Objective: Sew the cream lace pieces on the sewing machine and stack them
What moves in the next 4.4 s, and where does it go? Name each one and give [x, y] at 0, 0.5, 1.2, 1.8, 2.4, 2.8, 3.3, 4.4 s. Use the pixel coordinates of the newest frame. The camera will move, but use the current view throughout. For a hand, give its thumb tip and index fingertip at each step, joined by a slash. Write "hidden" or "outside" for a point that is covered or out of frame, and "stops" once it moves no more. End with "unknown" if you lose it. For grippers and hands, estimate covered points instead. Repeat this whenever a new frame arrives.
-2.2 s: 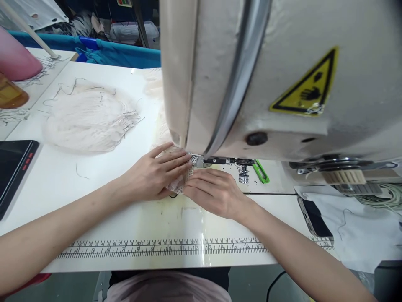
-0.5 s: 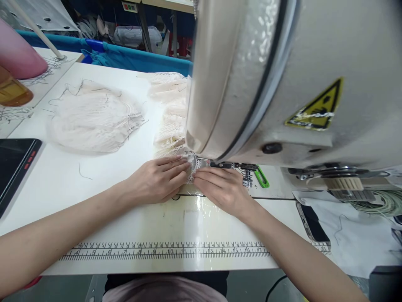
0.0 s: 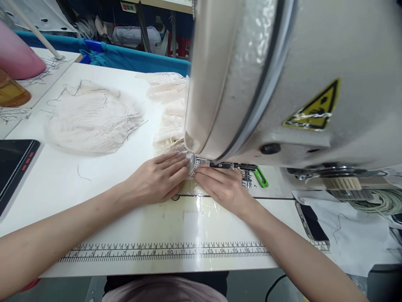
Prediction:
cream lace piece: [177, 161] [177, 158] [178, 152] [176, 151] [175, 148] [174, 145] [176, 143] [169, 144]
cream lace piece: [93, 118] [93, 118] [93, 118] [93, 118] [93, 118] [93, 118] [93, 118] [101, 120]
left hand: [182, 178]/[188, 172] [185, 180]/[196, 170] [184, 179]/[195, 167] [184, 177]/[192, 167] [185, 177]/[194, 164] [184, 177]/[193, 161] [180, 169]/[182, 161] [89, 100]/[95, 102]

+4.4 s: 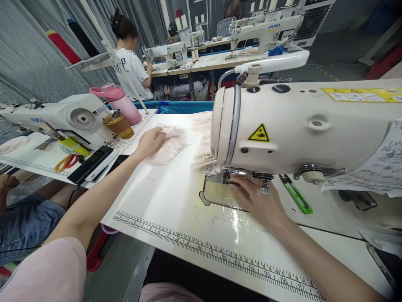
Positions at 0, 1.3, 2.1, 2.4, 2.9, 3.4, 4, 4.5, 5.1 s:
cream lace piece: [166, 144] [165, 148] [163, 154] [161, 153] [154, 149] [162, 177] [214, 209] [213, 201] [214, 201]
left hand: [163, 134]/[164, 135] [170, 150]/[166, 137] [174, 155]/[174, 155] [173, 154]/[174, 156] [151, 134]/[153, 136] [180, 160]/[178, 162] [225, 208]/[230, 185] [219, 198]/[229, 181] [220, 199]/[230, 181]

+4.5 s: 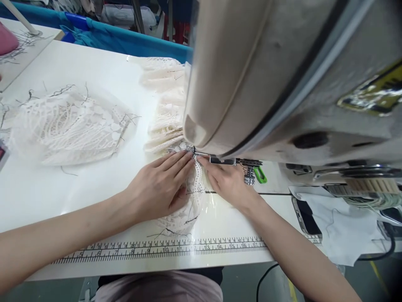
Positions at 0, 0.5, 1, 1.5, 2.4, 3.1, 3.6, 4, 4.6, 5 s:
cream lace piece: [179, 193] [179, 194] [182, 191] [182, 182] [180, 170] [181, 172] [181, 168] [175, 168] stops
left hand: [186, 187]/[198, 163] [187, 187]/[199, 163] [187, 185]/[199, 163] [162, 217]/[170, 213] [183, 189]/[186, 189] [181, 191]/[194, 180] [184, 187]/[197, 180] [172, 180]/[185, 177] [172, 176]/[185, 170] [181, 182]/[192, 165]
right hand: [209, 167]/[198, 159] [209, 167]/[196, 157] [218, 172]/[202, 170] [206, 193]/[200, 190] [199, 190]/[193, 193] [202, 185]/[195, 186] [204, 182]/[197, 182] [192, 184]/[184, 183] [201, 176]/[189, 178] [204, 173]/[195, 172]

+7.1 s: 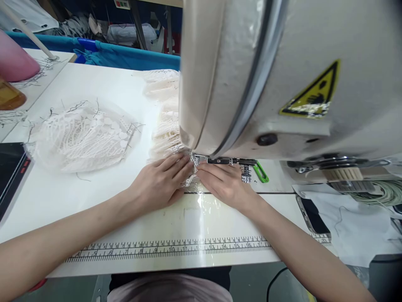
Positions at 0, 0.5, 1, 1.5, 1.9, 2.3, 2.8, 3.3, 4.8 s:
cream lace piece: [177, 161] [178, 160] [178, 158] [176, 157] [174, 154] [173, 152] [174, 151] [174, 148] [171, 147]
right hand: [207, 173]/[197, 175] [207, 170]/[203, 170] [207, 171]/[200, 169] [201, 175]/[193, 175] [201, 175]/[193, 175] [205, 173]/[195, 174] [210, 170]/[197, 170] [207, 168]/[194, 163] [196, 176]/[196, 163]

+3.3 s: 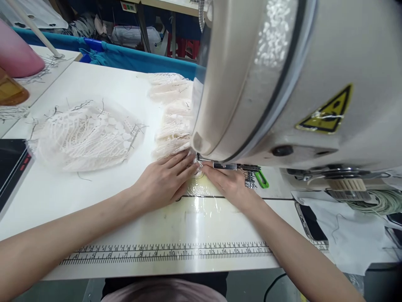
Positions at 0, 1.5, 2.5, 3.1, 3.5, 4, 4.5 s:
cream lace piece: [177, 151] [175, 149] hidden [177, 122] stops
cream lace piece: [86, 136] [86, 136] [86, 136] [173, 215] [180, 207] [184, 193] [181, 192]
right hand: [209, 171]/[197, 167] [198, 179]/[198, 166] [214, 177]/[206, 166] [212, 174]/[205, 166] [214, 181]/[197, 182] [213, 177]/[200, 176] [212, 176]/[199, 175]

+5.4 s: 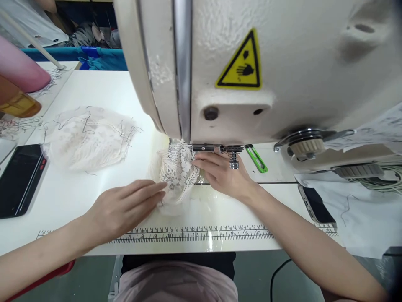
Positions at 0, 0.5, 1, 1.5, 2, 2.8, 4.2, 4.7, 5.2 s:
cream lace piece: [174, 177] [179, 166] [179, 164] [179, 162] [180, 160] [176, 158] [175, 152] [175, 150] [173, 150]
left hand: [151, 203]/[164, 197] [174, 162]/[181, 169] [178, 169]/[193, 160] [174, 170]/[193, 159] [180, 170]/[193, 157] [179, 171]/[191, 161] [183, 168]/[188, 155] [183, 168]/[187, 154] [181, 168]/[186, 166]
right hand: [208, 165]/[192, 164] [202, 170]/[191, 167] [200, 168]/[193, 171] [199, 169]/[193, 171] [203, 165]/[196, 166] [204, 164]/[191, 165] [202, 164]/[192, 162] [201, 159]/[194, 156] [204, 162]/[191, 155]

